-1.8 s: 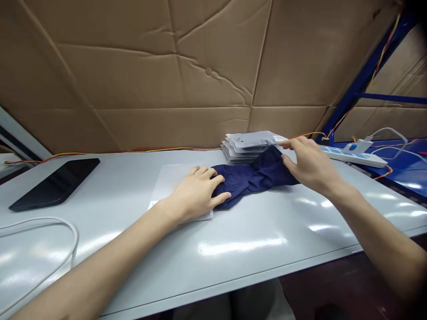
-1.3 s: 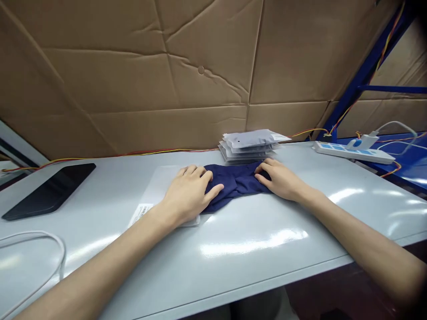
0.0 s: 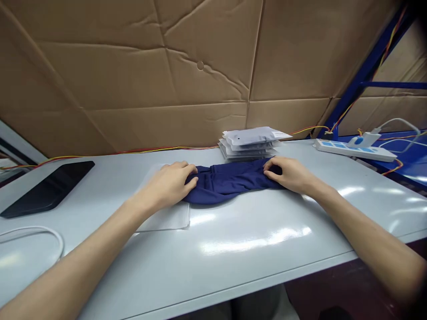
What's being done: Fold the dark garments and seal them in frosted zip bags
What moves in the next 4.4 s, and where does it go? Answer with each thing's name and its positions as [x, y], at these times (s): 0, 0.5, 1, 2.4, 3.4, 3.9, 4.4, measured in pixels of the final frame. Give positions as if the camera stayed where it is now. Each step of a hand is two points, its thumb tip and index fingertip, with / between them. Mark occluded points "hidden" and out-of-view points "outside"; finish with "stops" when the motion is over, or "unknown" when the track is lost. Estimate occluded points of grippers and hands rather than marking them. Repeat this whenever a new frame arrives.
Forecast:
navy blue garment: [231, 180] [232, 180] [240, 191] [230, 209] stops
left hand: [197, 176]/[196, 176] [197, 174]/[195, 177] [202, 172]/[198, 176] [198, 170]/[198, 169] [205, 182]/[205, 174] stops
right hand: [267, 171]/[266, 173] [272, 167]/[273, 169] [271, 164]/[273, 169] [263, 158]/[258, 157] [250, 173]/[247, 168] stops

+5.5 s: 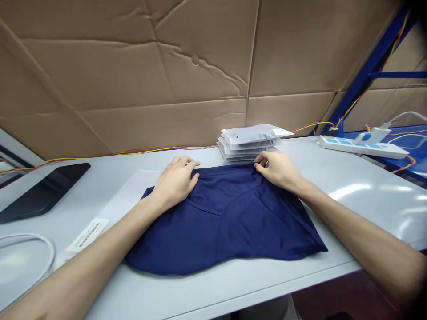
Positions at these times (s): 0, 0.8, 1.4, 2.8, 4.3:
navy blue garment: [225, 218] [224, 220] [225, 200] [225, 200] [217, 188]
left hand: [198, 174]/[200, 169] [200, 178]/[204, 181] [201, 179]/[203, 176] [200, 181]/[204, 179] [160, 182]/[162, 181]
right hand: [258, 165]/[256, 166] [258, 168]/[265, 178] [260, 169]/[257, 170] [260, 171]/[256, 170] [271, 166]/[267, 168]

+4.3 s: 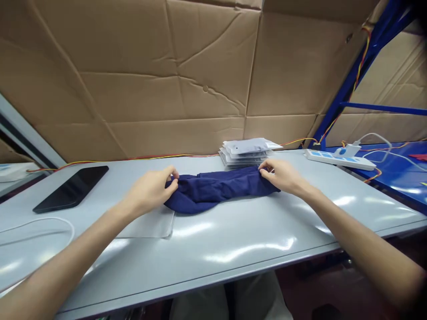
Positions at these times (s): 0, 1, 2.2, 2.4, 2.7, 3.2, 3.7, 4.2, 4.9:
navy blue garment: [220, 188] [216, 190] [214, 188] [222, 188] [235, 188] [238, 187] [236, 188] [238, 188] [227, 197]
left hand: [176, 181]/[176, 181] [172, 178]/[169, 178] [173, 165]/[170, 168] [194, 158]/[194, 161] [225, 168]/[224, 172] [228, 198]/[225, 181] [216, 191]/[214, 175] [207, 200]/[205, 180] [208, 195]/[209, 176]
right hand: [264, 172]/[260, 174] [255, 173]/[254, 175] [254, 172]/[256, 165] [252, 173]/[253, 165] [253, 172]/[254, 164] [254, 170]/[255, 164] [256, 169]/[257, 163] [258, 167]/[259, 162] [215, 170]/[216, 162]

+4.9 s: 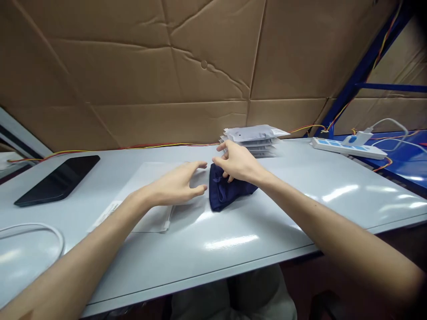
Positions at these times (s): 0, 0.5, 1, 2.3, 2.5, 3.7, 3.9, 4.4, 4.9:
navy blue garment: [229, 188] [231, 187] [231, 192] [228, 183] [232, 190] [207, 189] [208, 190] [209, 180] [204, 180]
frosted zip bag: [147, 200] [147, 200] [147, 200] [154, 204] [163, 197] [165, 186] [163, 183] [193, 166] [187, 163]
left hand: [208, 186]/[210, 166] [225, 173]/[215, 178] [216, 180]/[219, 171] [188, 186]/[177, 185] [187, 184]/[190, 180] [204, 164]/[202, 171] [205, 162]/[203, 168] [193, 172]/[193, 174] [184, 170]/[187, 174]
right hand: [216, 159]/[217, 150] [227, 164]/[231, 172] [226, 171]/[221, 167] [233, 171]/[239, 173] [234, 177]/[235, 173] [215, 182]/[215, 190] [213, 187]/[209, 194] [212, 180]/[206, 175] [210, 187]/[196, 178]

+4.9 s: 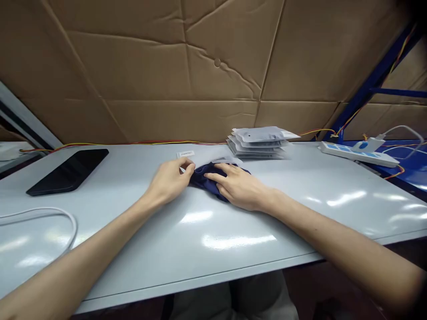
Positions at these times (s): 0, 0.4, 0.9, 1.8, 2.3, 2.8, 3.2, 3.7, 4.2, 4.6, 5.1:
navy blue garment: [212, 179] [209, 180] [208, 179] [211, 177] [201, 174] [212, 172] [212, 170] [217, 168] stops
frosted zip bag: [199, 161] [198, 161] [197, 160] [205, 159] [204, 156] [205, 157] [208, 159] [211, 160] [212, 163] stops
left hand: [193, 167]/[195, 172] [196, 168]/[196, 172] [195, 166]/[195, 170] [197, 166]/[197, 171] [191, 165]/[193, 167] [202, 179]/[192, 168] [193, 174]/[193, 168] [200, 177]/[204, 173] [188, 188]/[203, 177] [204, 179]/[206, 176] [209, 183]/[200, 186]
right hand: [218, 186]/[205, 177] [217, 186]/[204, 176] [216, 186]/[204, 175] [213, 180]/[206, 169] [205, 174]/[203, 173] [228, 175]/[223, 159] [222, 176]/[221, 161] [229, 168]/[229, 159] [232, 166]/[230, 160] [215, 187]/[211, 180] [214, 186]/[211, 176]

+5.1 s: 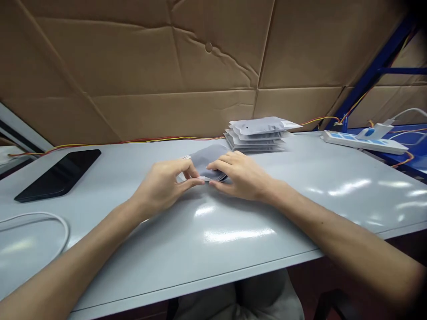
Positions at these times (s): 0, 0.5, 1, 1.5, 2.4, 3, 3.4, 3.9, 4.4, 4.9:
navy blue garment: [208, 163] [205, 159] [206, 157] [206, 162] [164, 154] [142, 147] [137, 149] stops
frosted zip bag: [206, 159] [204, 157] [206, 156] [208, 162] [165, 157] [144, 149] [138, 149] stops
frosted zip bag with dark garment inside: [263, 125] [263, 125] [263, 125] [263, 125] [263, 125] [261, 126] [222, 146] [205, 188] [202, 204] [202, 204]
left hand: [205, 179]/[196, 183] [201, 180]/[197, 185] [194, 172]/[193, 180] [201, 185]/[201, 197] [189, 159]/[182, 157] [161, 146]/[156, 148] [186, 147]/[185, 141] [211, 171]/[209, 173] [225, 201]/[232, 176] [227, 200]/[234, 176]
right hand: [211, 183]/[208, 172] [206, 180]/[210, 181] [227, 158]/[228, 163] [242, 151]/[242, 153] [256, 132]/[252, 127] [285, 131]/[289, 120] [237, 156]/[232, 153] [231, 160]/[231, 160] [240, 159]/[246, 167] [238, 159]/[242, 166]

